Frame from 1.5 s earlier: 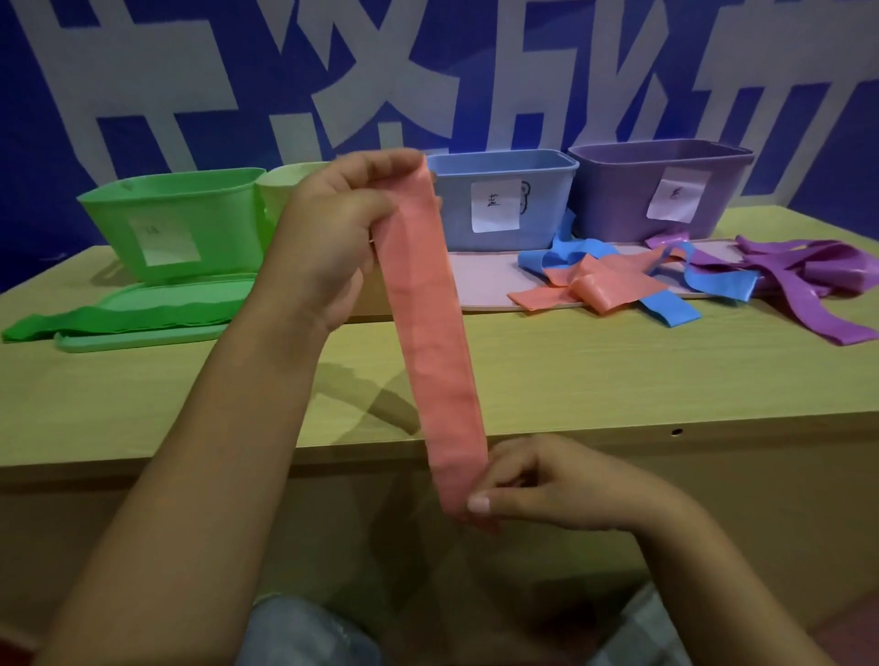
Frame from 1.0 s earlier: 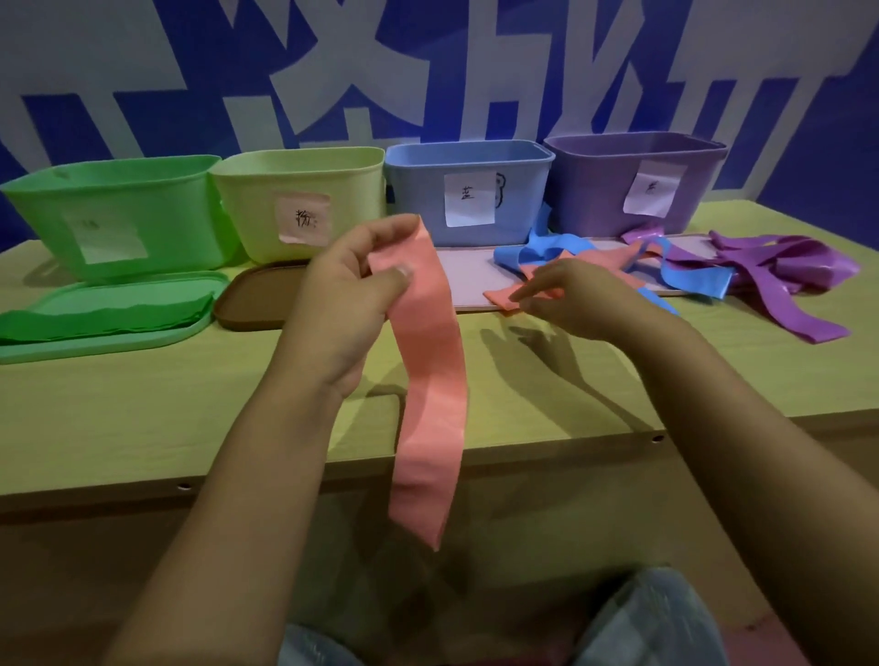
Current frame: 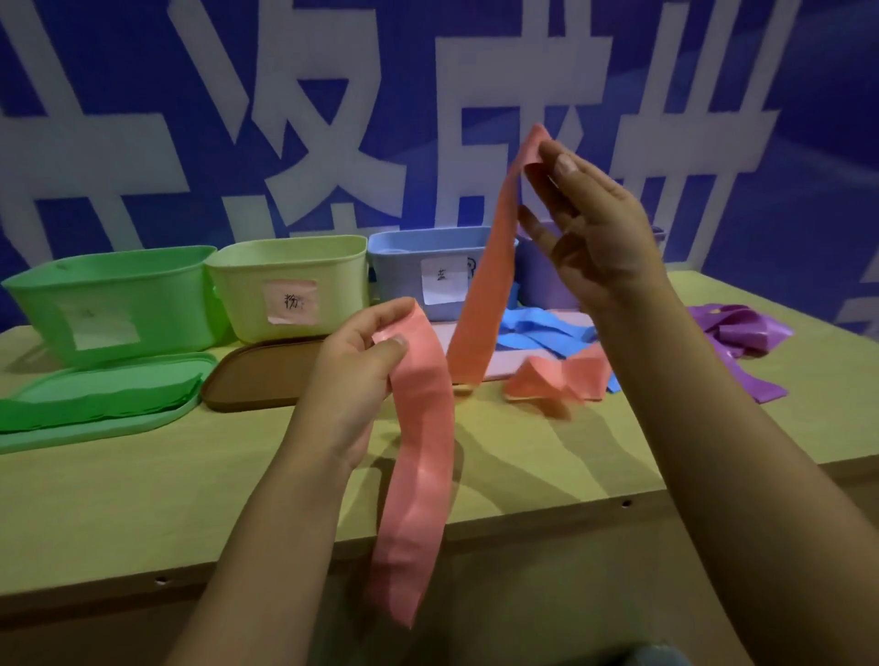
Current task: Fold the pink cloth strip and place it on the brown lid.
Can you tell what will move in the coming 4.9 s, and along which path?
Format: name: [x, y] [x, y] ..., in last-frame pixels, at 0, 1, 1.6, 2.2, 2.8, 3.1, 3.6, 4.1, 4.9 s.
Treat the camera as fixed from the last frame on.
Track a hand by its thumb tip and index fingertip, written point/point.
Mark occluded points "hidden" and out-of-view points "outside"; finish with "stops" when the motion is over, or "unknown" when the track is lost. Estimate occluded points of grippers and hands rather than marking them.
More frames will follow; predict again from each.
pink cloth strip: [423, 453] [442, 478] [439, 467] [424, 477] [440, 486] [435, 486] [426, 485] [430, 509] [415, 518]
pink cloth strip: [492, 268] [437, 484] [427, 463] [410, 470] [428, 476] [423, 478] [417, 477] [419, 507] [407, 521]
left hand: [402, 342]/[418, 298] [430, 380]/[450, 352] [410, 375]/[445, 361] [408, 384]/[433, 353] [413, 392]/[411, 352] [407, 391]/[415, 358] [409, 392]/[389, 315] [419, 410]/[416, 339] [414, 409]/[403, 317]
right hand: [552, 168]/[537, 156] [468, 379]/[483, 329] [448, 380]/[472, 340] [429, 384]/[457, 347] [443, 380]/[473, 357] [443, 380]/[470, 360] [439, 371]/[454, 333] [455, 394]/[458, 373] [447, 384]/[446, 373]

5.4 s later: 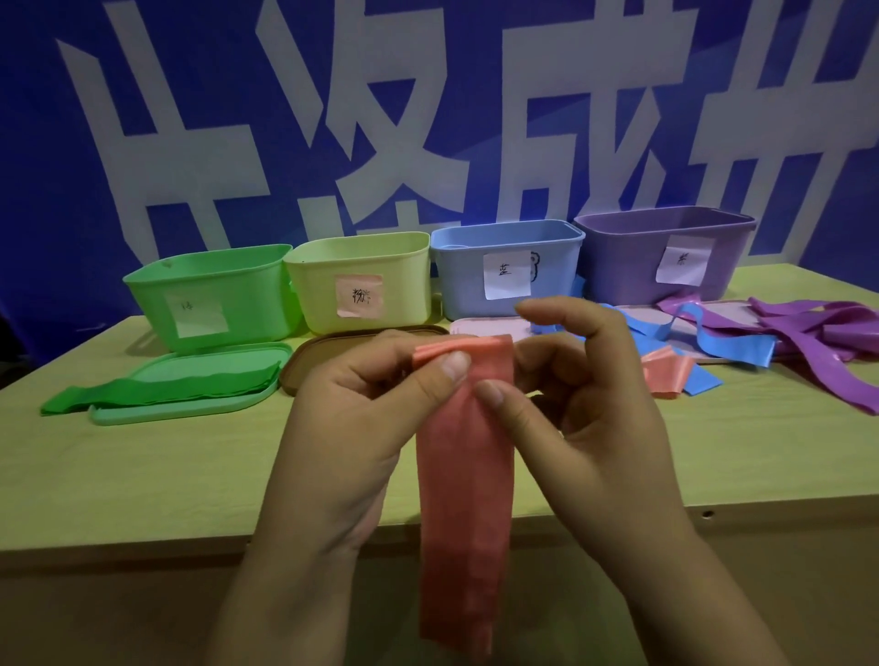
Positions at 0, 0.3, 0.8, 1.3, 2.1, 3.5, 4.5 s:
pink cloth strip: [466, 488] [475, 492] [443, 435] [423, 417] [390, 375] [448, 456] [425, 478]
pink cloth strip: [466, 488] [475, 492] [443, 435] [423, 417] [390, 375] [448, 456] [425, 478]
pink cloth strip: [665, 371] [665, 371] [665, 371] [665, 371] [665, 371] [592, 373] [539, 379]
left hand: [466, 369]/[483, 348] [489, 379]/[501, 339] [470, 307]/[501, 294] [397, 208]/[417, 205] [354, 170]/[372, 171] [434, 357]/[464, 340] [415, 367]/[426, 340]
right hand: [470, 388]/[508, 310] [482, 392]/[519, 396] [429, 451]/[412, 436] [429, 459]/[404, 457] [405, 599]/[390, 577] [578, 371]/[578, 341] [559, 304]/[557, 291]

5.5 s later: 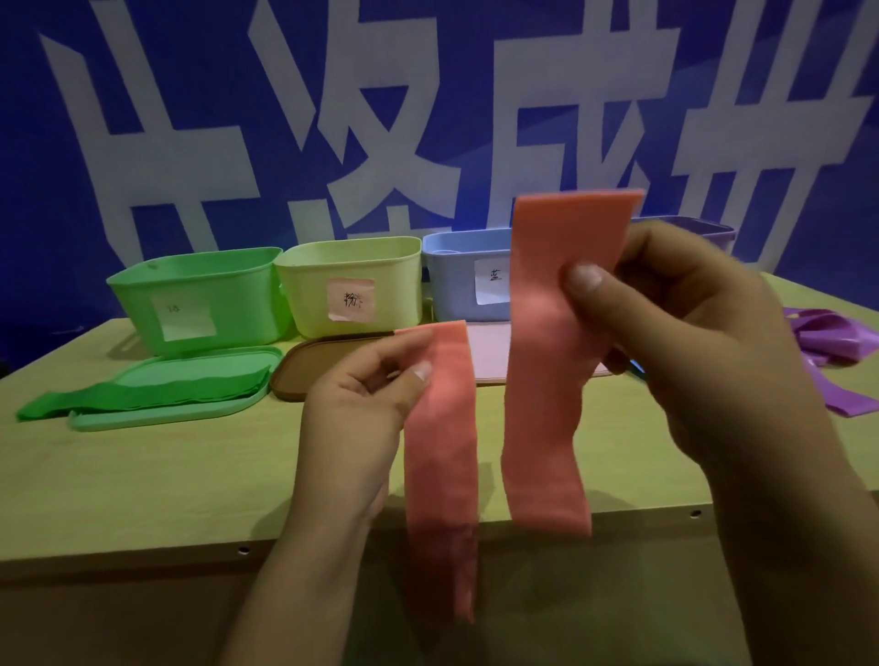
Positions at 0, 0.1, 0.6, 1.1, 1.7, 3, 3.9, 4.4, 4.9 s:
pink cloth strip: [441, 467] [448, 459] [488, 488] [496, 490] [501, 497] [489, 502] [480, 508] [485, 512] [464, 481]
pink cloth strip: [547, 364] [557, 371] [488, 495] [496, 493] [501, 504] [489, 502] [480, 508] [485, 512] [464, 481]
left hand: [426, 369]/[436, 331] [435, 363]/[439, 323] [461, 377]/[473, 342] [469, 394]/[489, 346] [459, 394]/[477, 343] [468, 403]/[485, 379] [460, 419]/[472, 388] [483, 428]/[471, 344] [463, 371]/[473, 345]
right hand: [577, 274]/[569, 272] [588, 269]/[562, 276] [492, 385]/[487, 402] [505, 396]/[513, 389] [501, 406]/[504, 393] [504, 401]/[523, 401] [474, 421]/[487, 405] [494, 432]/[529, 401] [483, 411]/[485, 382]

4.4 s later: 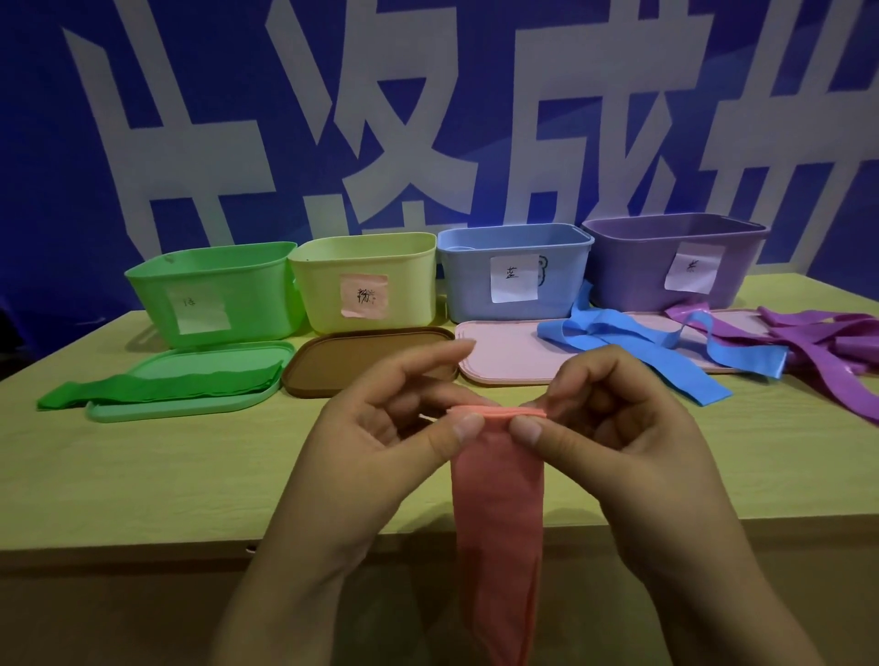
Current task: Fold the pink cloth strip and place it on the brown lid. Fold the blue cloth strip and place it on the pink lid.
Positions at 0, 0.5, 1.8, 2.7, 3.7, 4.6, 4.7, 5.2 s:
pink cloth strip: [499, 529] [501, 490] [455, 421] [404, 351] [370, 356] [371, 364] stops
pink cloth strip: [499, 529] [501, 490] [455, 421] [404, 351] [370, 356] [371, 364] stops
blue cloth strip: [577, 332] [577, 332] [577, 332] [577, 332] [577, 332] [570, 323] [564, 328] [600, 272]
left hand: [499, 437]/[487, 348] [477, 376]/[489, 349] [427, 218]/[452, 225] [313, 237]/[317, 252] [283, 360]/[261, 347] [482, 379]/[472, 336] [497, 390]/[488, 343] [513, 335]/[524, 337]
right hand: [510, 442]/[548, 410] [498, 418]/[501, 389] [423, 496]/[397, 490] [487, 439]/[472, 426] [464, 341]/[479, 321] [555, 343]/[559, 345] [556, 327]/[558, 334] [635, 197]/[623, 203]

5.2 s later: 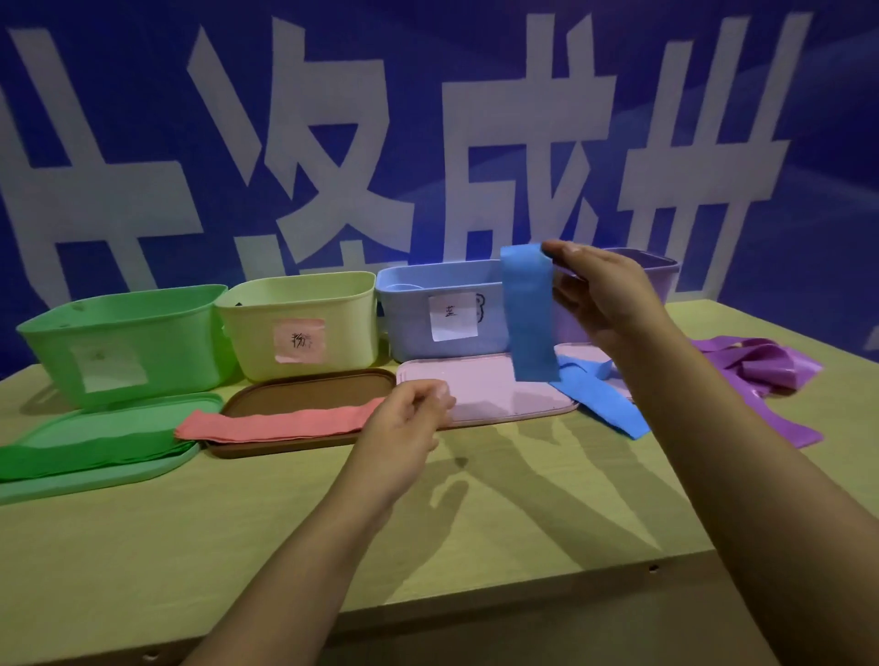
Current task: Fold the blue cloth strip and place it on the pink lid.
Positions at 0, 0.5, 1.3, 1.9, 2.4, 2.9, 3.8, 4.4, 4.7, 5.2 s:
blue cloth strip: [529, 313] [431, 416] [474, 508] [391, 492] [341, 458] [339, 443] [429, 490] [437, 485] [456, 460] [426, 459]
blue cloth strip: [593, 393] [593, 393] [593, 393] [593, 393] [593, 393] [593, 393] [583, 386] [564, 356] [550, 328] [516, 429]
left hand: [443, 384]/[454, 385] [409, 335]/[452, 358] [439, 403]/[448, 415] [395, 341]/[404, 331] [301, 278]/[268, 232] [286, 273]/[296, 245] [402, 393]/[422, 365] [404, 389]/[424, 357] [408, 365]/[429, 326] [386, 252]/[422, 215]
right hand: [552, 244]/[544, 249] [468, 416]/[448, 428] [464, 416]/[458, 396] [387, 501]/[370, 505] [368, 609]/[334, 630] outside/[365, 660] [616, 412]/[632, 399] [583, 320]/[572, 309] [571, 274]/[555, 221] [539, 190]/[518, 164]

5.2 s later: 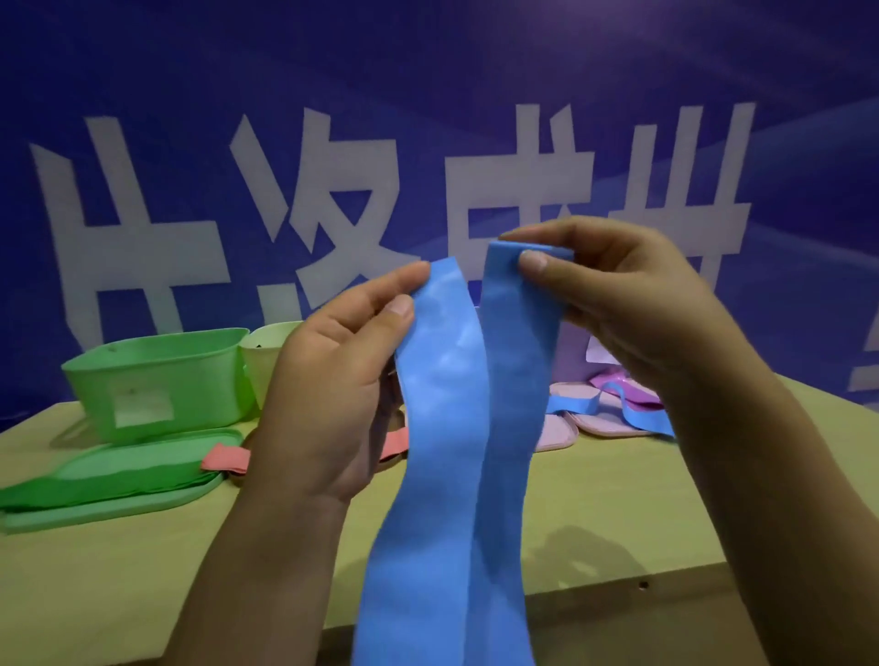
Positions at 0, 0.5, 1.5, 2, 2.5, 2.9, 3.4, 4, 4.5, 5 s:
blue cloth strip: [439, 467] [429, 494] [469, 519] [468, 522] [477, 526] [462, 544] [441, 554] [418, 555] [405, 575] [375, 520]
blue cloth strip: [511, 439] [507, 485] [470, 522] [468, 522] [477, 525] [462, 544] [441, 553] [418, 555] [404, 575] [374, 521]
left hand: [411, 304]/[439, 278] [416, 373]/[432, 345] [435, 435]/[462, 394] [437, 439]/[462, 399] [453, 445]/[474, 402] [438, 449]/[451, 401] [454, 472]/[454, 427] [437, 415]/[442, 404] [433, 435]/[442, 443] [368, 372]/[397, 369]
right hand: [522, 261]/[507, 243] [503, 360]/[490, 348] [475, 416]/[468, 396] [480, 421]/[474, 407] [477, 422]/[474, 409] [461, 441]/[455, 417] [452, 461]/[482, 442] [433, 468]/[429, 426] [425, 505]/[395, 509] [366, 592]/[343, 592]

